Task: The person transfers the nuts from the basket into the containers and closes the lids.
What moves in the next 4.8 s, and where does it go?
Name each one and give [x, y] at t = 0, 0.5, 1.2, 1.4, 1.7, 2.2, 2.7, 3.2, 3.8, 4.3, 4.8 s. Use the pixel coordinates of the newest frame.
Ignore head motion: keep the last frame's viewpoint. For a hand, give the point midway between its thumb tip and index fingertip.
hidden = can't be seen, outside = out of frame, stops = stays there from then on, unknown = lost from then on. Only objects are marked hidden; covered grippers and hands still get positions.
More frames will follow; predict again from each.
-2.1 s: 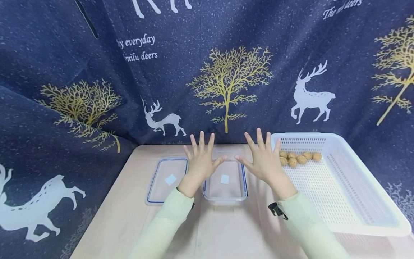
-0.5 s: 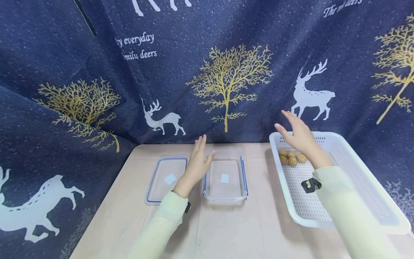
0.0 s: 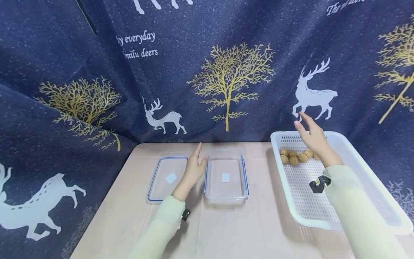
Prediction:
brown walnut: [318, 155] [318, 155] [318, 155] [318, 155] [318, 155] [318, 155] [319, 155] [323, 150] [319, 138] [309, 126] [292, 120]
left hand: [203, 149] [204, 160] [207, 168] stops
right hand: [299, 116] [317, 123] [327, 139] [326, 144] [324, 149] [320, 153] [321, 154] [325, 150] [322, 137] [313, 124] [295, 119]

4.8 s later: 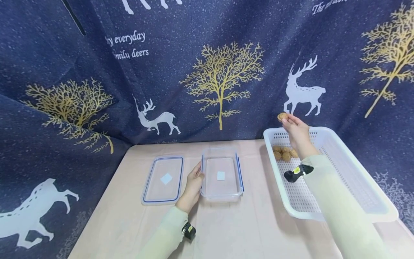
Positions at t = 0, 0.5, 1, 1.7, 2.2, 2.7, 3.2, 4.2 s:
brown walnut: [283, 117] [259, 118] [237, 129] [219, 156] [212, 174] [210, 183] [209, 191] [209, 191]
right hand: [286, 116] [262, 117] [239, 128] [221, 157] [214, 175] [211, 183] [211, 181] [218, 143]

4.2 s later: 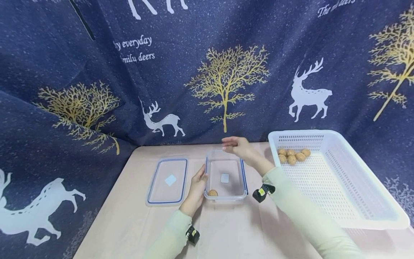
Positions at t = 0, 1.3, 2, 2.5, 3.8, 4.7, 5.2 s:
brown walnut: [306, 153] [306, 153] [306, 153] [306, 153] [305, 154] [305, 138] [294, 130]
right hand: [222, 145] [280, 121] [305, 129] [309, 141] [307, 152] [307, 136] [298, 128]

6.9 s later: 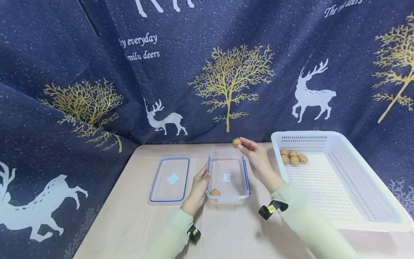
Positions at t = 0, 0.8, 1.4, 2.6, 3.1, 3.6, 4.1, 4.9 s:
brown walnut: [237, 142] [220, 169] [216, 177] [216, 183] stops
right hand: [240, 143] [222, 169] [218, 178] [220, 174] [225, 159] [235, 139] [252, 126] [283, 120]

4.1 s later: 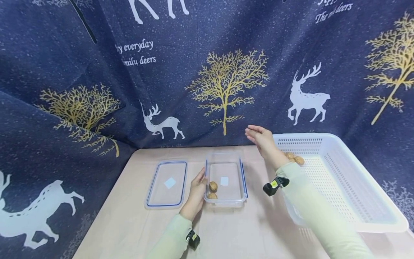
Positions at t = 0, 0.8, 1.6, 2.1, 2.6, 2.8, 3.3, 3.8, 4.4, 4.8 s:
brown walnut: [299, 160] [299, 160] [299, 160] [299, 160] [299, 160] [299, 161] [299, 161] [301, 157] [298, 148] [297, 143]
right hand: [248, 128] [278, 122] [303, 137] [299, 147] [301, 157] [299, 159] [298, 160] [301, 156] [300, 146] [299, 141]

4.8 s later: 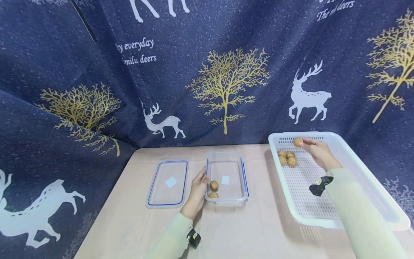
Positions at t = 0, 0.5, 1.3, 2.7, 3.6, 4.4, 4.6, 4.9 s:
brown walnut: [298, 142] [294, 132] [271, 121] [231, 143] [219, 167] [216, 175] stops
right hand: [300, 140] [297, 131] [274, 119] [233, 142] [220, 166] [218, 173] stops

